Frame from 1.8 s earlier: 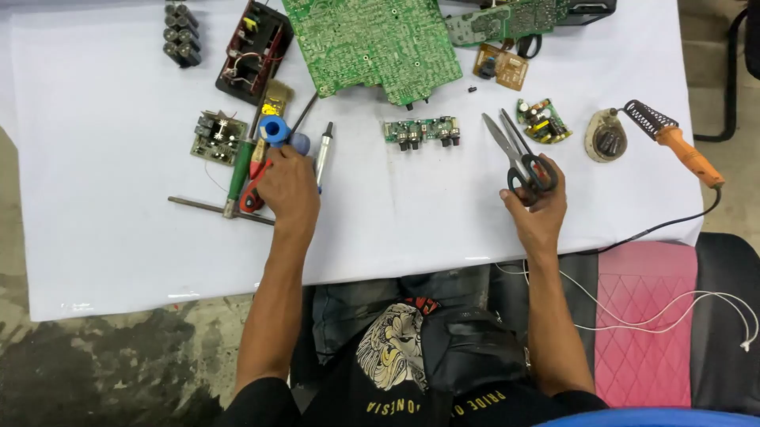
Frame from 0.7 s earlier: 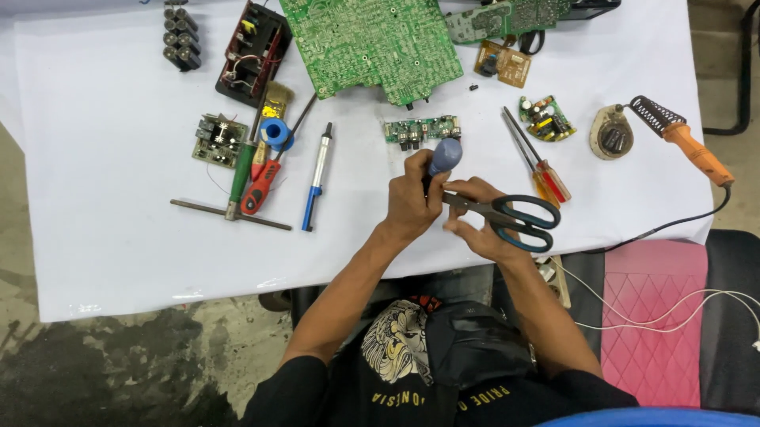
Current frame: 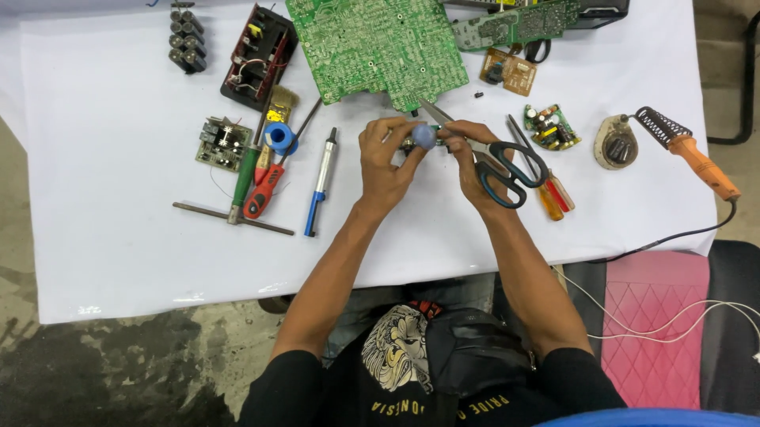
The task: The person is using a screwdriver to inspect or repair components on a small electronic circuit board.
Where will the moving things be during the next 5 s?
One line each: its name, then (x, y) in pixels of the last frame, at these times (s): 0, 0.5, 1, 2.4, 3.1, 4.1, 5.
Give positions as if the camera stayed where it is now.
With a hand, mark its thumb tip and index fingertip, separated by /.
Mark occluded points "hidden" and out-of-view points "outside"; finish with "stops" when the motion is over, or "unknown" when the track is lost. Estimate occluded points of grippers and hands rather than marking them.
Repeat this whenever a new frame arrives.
black and teal scissors: (487, 157) (512, 171) (510, 141) (504, 161) (474, 157) (476, 137) (517, 134)
right hand: (450, 135)/(445, 126) (491, 151)/(484, 135) (497, 130)/(471, 134) (489, 146)/(472, 144) (449, 136)/(450, 135) (457, 121)/(463, 119) (495, 106)/(506, 106)

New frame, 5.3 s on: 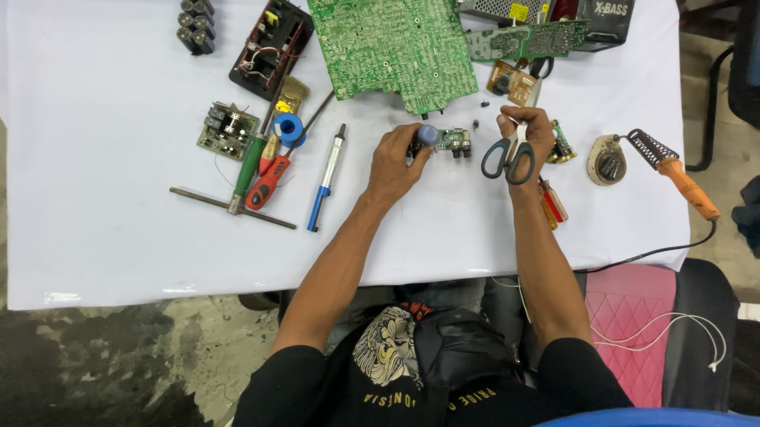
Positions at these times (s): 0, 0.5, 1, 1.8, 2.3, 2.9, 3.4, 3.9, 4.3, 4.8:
black and teal scissors: (514, 145) (509, 166) (527, 141) (509, 152) (509, 154) (497, 160) (492, 163) (472, 184) (477, 176) (481, 175)
right hand: (500, 114)/(514, 111) (488, 146)/(495, 123) (503, 129)/(487, 125) (494, 138)/(481, 134) (487, 141)/(474, 137) (473, 150)/(462, 143) (466, 149)/(463, 142) (450, 158)/(450, 149) (459, 152)/(456, 144) (459, 152)/(457, 143)

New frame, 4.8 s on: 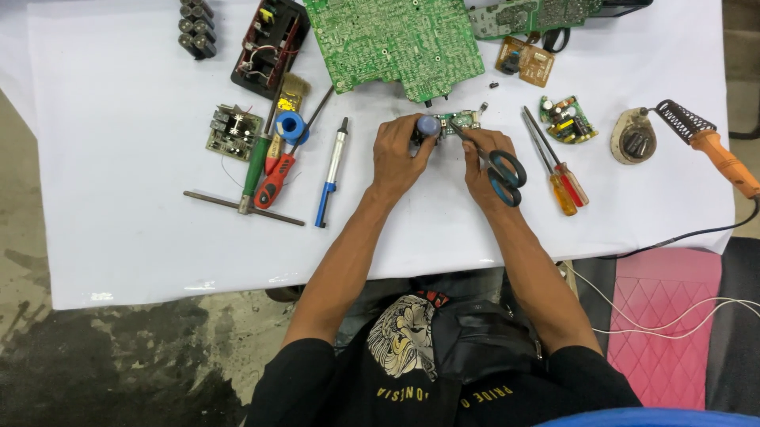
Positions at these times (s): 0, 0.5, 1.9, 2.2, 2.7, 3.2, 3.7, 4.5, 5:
black and teal scissors: (488, 163) (493, 160) (500, 160) (485, 153) (480, 149) (484, 142) (486, 141) (482, 151) (482, 150)
screwdriver with blue-grey handle: (427, 126) (422, 123) (401, 119) (407, 119) (409, 120) stops
left hand: (435, 135)/(426, 118) (429, 135)/(422, 112) (419, 125)/(405, 108) (424, 125)/(409, 111) stops

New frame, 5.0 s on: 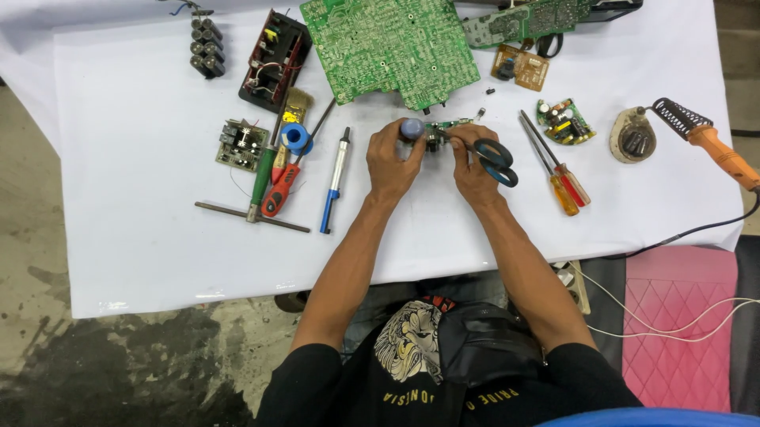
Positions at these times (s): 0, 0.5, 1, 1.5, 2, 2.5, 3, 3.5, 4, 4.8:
black and teal scissors: (480, 153) (481, 149) (503, 152) (498, 150) (498, 152) (493, 151) (496, 150) (491, 154) (495, 152) (499, 157)
left hand: (423, 136)/(409, 121) (421, 136)/(409, 124) (427, 139)/(416, 123) (433, 137)/(424, 122) stops
right hand: (453, 138)/(448, 134) (455, 139)/(449, 134) (480, 135)/(469, 129) (477, 136)/(470, 132) stops

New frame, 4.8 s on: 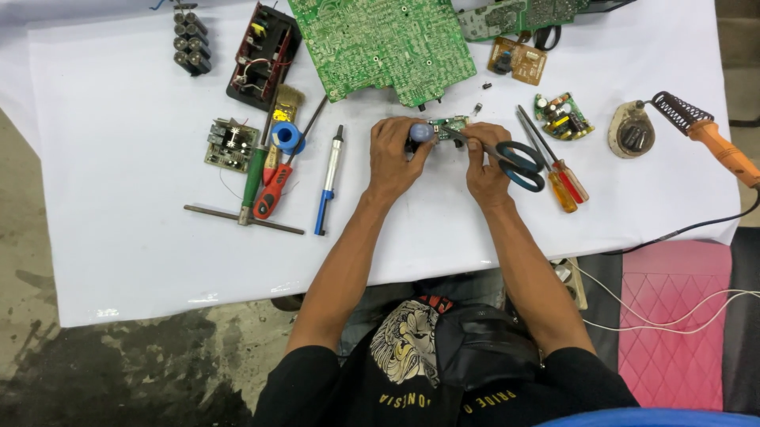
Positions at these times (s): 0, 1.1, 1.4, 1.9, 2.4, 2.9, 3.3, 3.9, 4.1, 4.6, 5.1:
left hand: (433, 140)/(424, 124) (434, 141)/(429, 120) (432, 137)/(418, 119) (432, 134)/(417, 95) (432, 135)/(423, 102) (429, 134)/(419, 101) (430, 135)/(419, 104) stops

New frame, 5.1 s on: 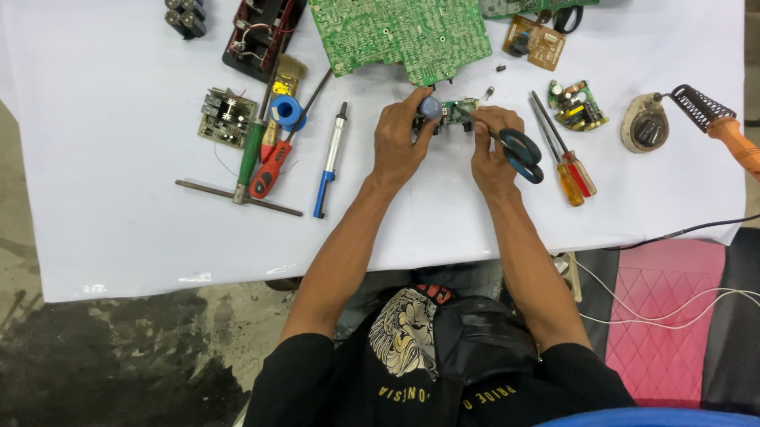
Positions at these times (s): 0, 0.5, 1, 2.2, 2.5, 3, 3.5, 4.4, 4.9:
black and teal scissors: (502, 141) (505, 139) (504, 141) (511, 140) (550, 131) (540, 128) (535, 129) (510, 138) (503, 143)
right hand: (478, 122)/(472, 116) (479, 123)/(471, 116) (477, 124)/(469, 118) (484, 124)/(475, 118) (530, 114)/(512, 110) (517, 111)/(504, 106) (508, 110)/(496, 108) (484, 122)/(474, 118) (478, 129)/(468, 119)

